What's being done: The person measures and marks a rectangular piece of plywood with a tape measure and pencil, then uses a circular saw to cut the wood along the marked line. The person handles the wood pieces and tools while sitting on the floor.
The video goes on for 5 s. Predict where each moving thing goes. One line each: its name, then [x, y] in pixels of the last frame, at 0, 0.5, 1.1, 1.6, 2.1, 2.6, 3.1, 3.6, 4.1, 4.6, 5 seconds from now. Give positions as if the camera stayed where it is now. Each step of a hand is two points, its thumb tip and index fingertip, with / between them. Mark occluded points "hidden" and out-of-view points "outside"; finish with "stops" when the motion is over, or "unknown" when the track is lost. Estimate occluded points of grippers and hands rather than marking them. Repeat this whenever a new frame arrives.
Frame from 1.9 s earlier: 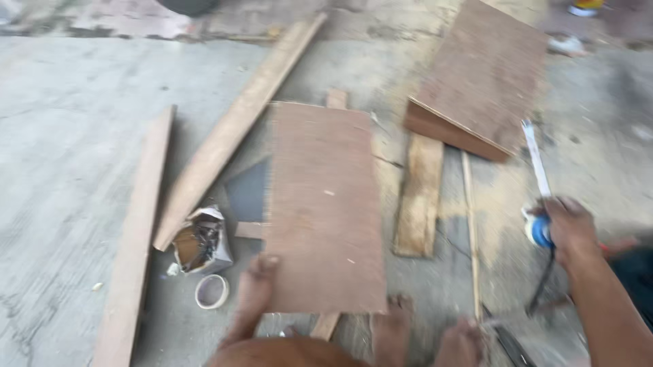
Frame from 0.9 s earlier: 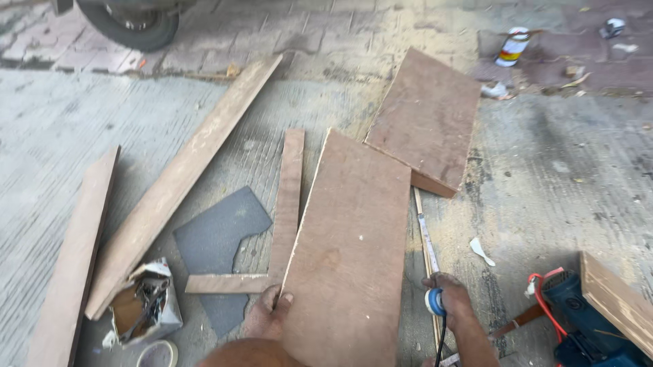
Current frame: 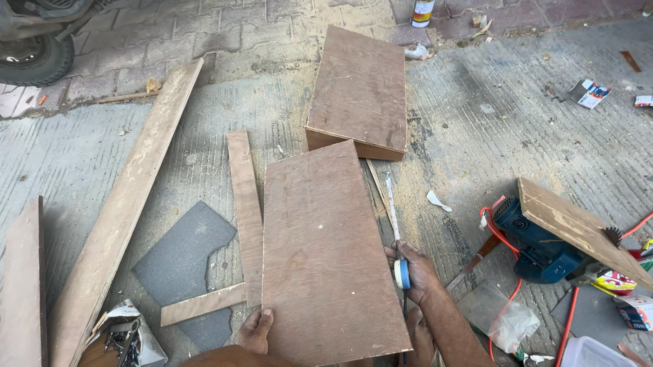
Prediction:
rectangular plywood panel with barcode stamp: [326, 250] [326, 260] [316, 252] [309, 254] [260, 260] [255, 250] [349, 210] [358, 207] stops
blue and white tape measure: [402, 274] [395, 275] [372, 285] [359, 296] [292, 301] [393, 269] [436, 255] [431, 292] [422, 303] [415, 300] [414, 304]
teal pencil: hidden hidden [282, 319] [282, 319] [282, 319] [282, 319] [282, 319] [282, 319] [282, 319] [284, 309] [290, 297]
left hand: [272, 300]/[279, 300] [275, 303]/[281, 304] [300, 309]/[296, 312] [293, 292]/[288, 271] [248, 284]/[235, 275] [207, 259]/[214, 256] [315, 210]/[310, 208] [327, 210]/[325, 207] [280, 288]/[278, 278] [291, 323]/[283, 317] [294, 309]/[293, 291]
right hand: [401, 242]/[393, 247] [399, 242]/[389, 248] [370, 247]/[362, 256] [354, 259]/[347, 265] [281, 262]/[272, 270] [395, 238]/[386, 242] [447, 223]/[438, 226] [431, 260]/[423, 261] [392, 285]/[395, 292] [387, 286]/[395, 296] [387, 290]/[391, 295]

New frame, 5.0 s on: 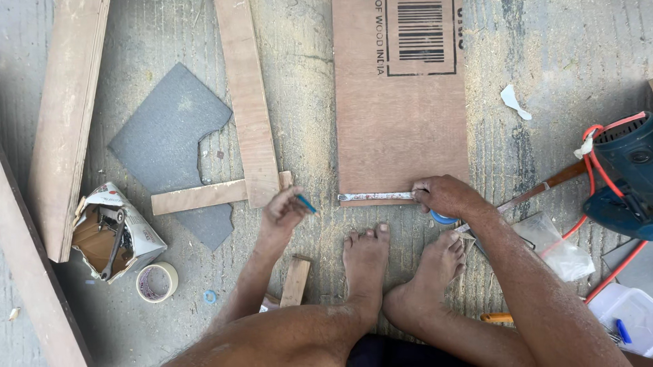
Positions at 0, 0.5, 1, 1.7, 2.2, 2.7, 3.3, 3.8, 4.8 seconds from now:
teal pencil: [304, 202] [347, 188] [352, 194] [344, 184] [342, 194] [333, 190] [360, 196] [367, 199] [366, 198]
left hand: [306, 207]/[305, 187] [372, 186]/[374, 183] [370, 190]/[368, 186] [352, 183]/[342, 161] [352, 188]/[351, 170] [351, 186]/[352, 178] [380, 198]/[379, 193] stops

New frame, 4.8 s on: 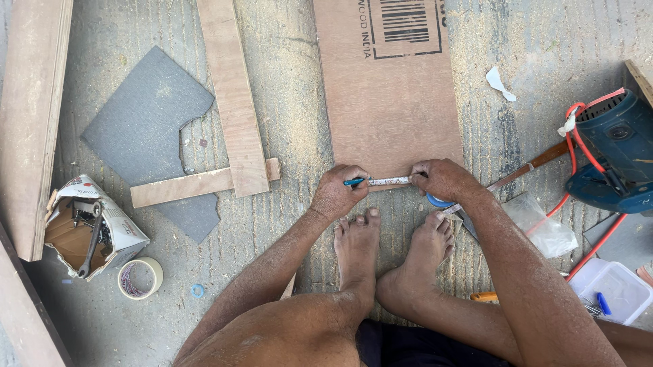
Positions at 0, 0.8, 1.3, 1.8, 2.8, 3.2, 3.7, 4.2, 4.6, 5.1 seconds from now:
rectangular plywood panel with barcode stamp: [389, 69] [389, 69] [389, 69] [389, 69] [387, 68] [382, 84] [385, 92] stops
blue and white tape measure: [440, 199] [440, 199] [439, 200] [438, 200] [464, 155] [420, 56] [422, 43] [427, 49] stops
teal pencil: [355, 181] [355, 183] [353, 179] [353, 178] [327, 158] [316, 187] [277, 83] [326, 11] [335, 8] [333, 11]
left hand: [368, 183]/[367, 178] [368, 183]/[366, 177] [366, 183]/[365, 176] [367, 180]/[366, 173] [343, 162]/[330, 149] [325, 189]/[315, 172] [292, 73]/[289, 71] [342, 10]/[341, 8] [346, 13]/[343, 7] [345, 16]/[341, 11]
right hand: [411, 180]/[417, 186] [411, 181]/[416, 186] [411, 180]/[415, 185] [410, 180]/[415, 186] [437, 123]/[437, 131] [396, 27]/[396, 42] [394, 21]/[399, 34] [396, 27]/[406, 43] stops

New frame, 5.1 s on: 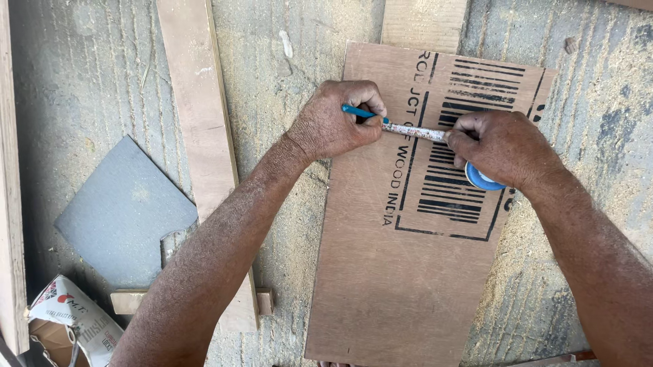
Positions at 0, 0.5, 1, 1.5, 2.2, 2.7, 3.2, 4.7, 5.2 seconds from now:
rectangular plywood panel with barcode stamp: [418, 204] [418, 204] [418, 204] [418, 204] [418, 204] [418, 204] [418, 204] [426, 270] [416, 242]
blue and white tape measure: [485, 175] [485, 176] [485, 175] [485, 175] [484, 173] [394, 234] [299, 240] [186, 294] [188, 292]
teal pencil: [363, 113] [363, 112] [362, 112] [363, 109] [357, 100] [262, 156] hidden [222, 273] hidden
left hand: [380, 123]/[374, 117] [383, 122]/[377, 115] [383, 120]/[377, 114] [382, 119]/[376, 113] [378, 100]/[375, 100] [285, 156]/[271, 125] [292, 194]/[304, 181] [245, 263]/[233, 238] [317, 250]/[323, 224]
right hand: [449, 136]/[456, 145] [449, 139]/[458, 150] [449, 139]/[455, 149] [448, 137]/[455, 148] [449, 136]/[455, 144] [381, 200]/[378, 199] [304, 213]/[312, 186] [390, 276]/[385, 275] [380, 265]/[350, 246]

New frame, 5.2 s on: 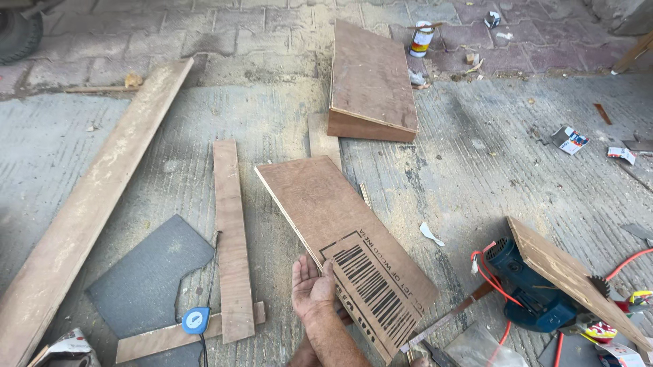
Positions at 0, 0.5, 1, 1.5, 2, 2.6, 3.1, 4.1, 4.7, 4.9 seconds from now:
rectangular plywood panel with barcode stamp: [349, 245] [330, 247] [320, 244] [313, 196] [356, 216] [330, 217] stops
wooden T-square: [232, 236] [232, 236] [232, 236] [232, 236] [232, 236] [232, 236] [232, 236] [220, 223] [275, 190] [312, 201]
left hand: [293, 285]/[295, 257] [340, 311]/[338, 297] [309, 297]/[307, 291] [292, 238]/[293, 237] [321, 253]/[320, 248] [291, 268]/[284, 259] [276, 353]/[264, 327] [232, 280]/[202, 256] [278, 235]/[251, 195] [321, 256]/[292, 217]
right hand: [332, 258]/[313, 252] [337, 265]/[335, 254] [385, 271]/[392, 277] [375, 211]/[384, 225] [405, 258]/[413, 268] [381, 274]/[386, 268] [403, 301]/[398, 292] [396, 307]/[398, 295] [359, 307]/[361, 295] [334, 313]/[330, 299]

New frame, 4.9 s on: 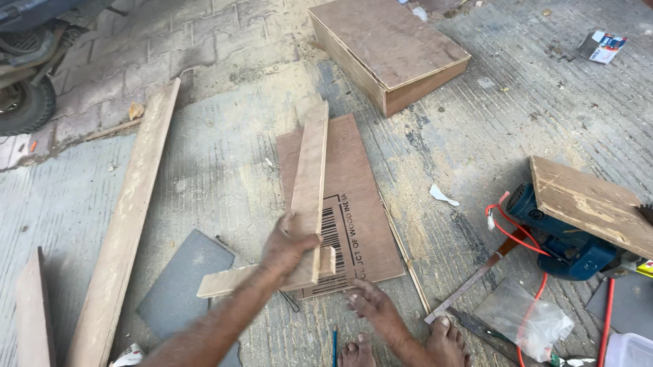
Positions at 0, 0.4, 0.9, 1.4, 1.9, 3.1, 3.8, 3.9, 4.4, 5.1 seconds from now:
wooden T-square: [309, 189] [331, 208] [333, 210] [339, 212] [337, 210] [338, 208] [336, 208] [337, 210] [336, 211] [343, 205]
left hand: [321, 242]/[289, 210] [355, 277]/[318, 242] [344, 316]/[329, 268] [337, 335]/[340, 282] [332, 331]/[338, 280] [332, 329]/[339, 280] [332, 327]/[338, 280] [331, 327]/[338, 280] [337, 329]/[340, 275] [358, 263]/[349, 231]
right hand: [353, 293]/[350, 280] [357, 290]/[352, 294] [369, 296]/[361, 305] [380, 298]/[372, 305] [363, 295]/[370, 287] [365, 290]/[369, 286] [364, 289]/[370, 289] [364, 288]/[370, 285] [363, 288]/[369, 285] [392, 276]/[393, 273]

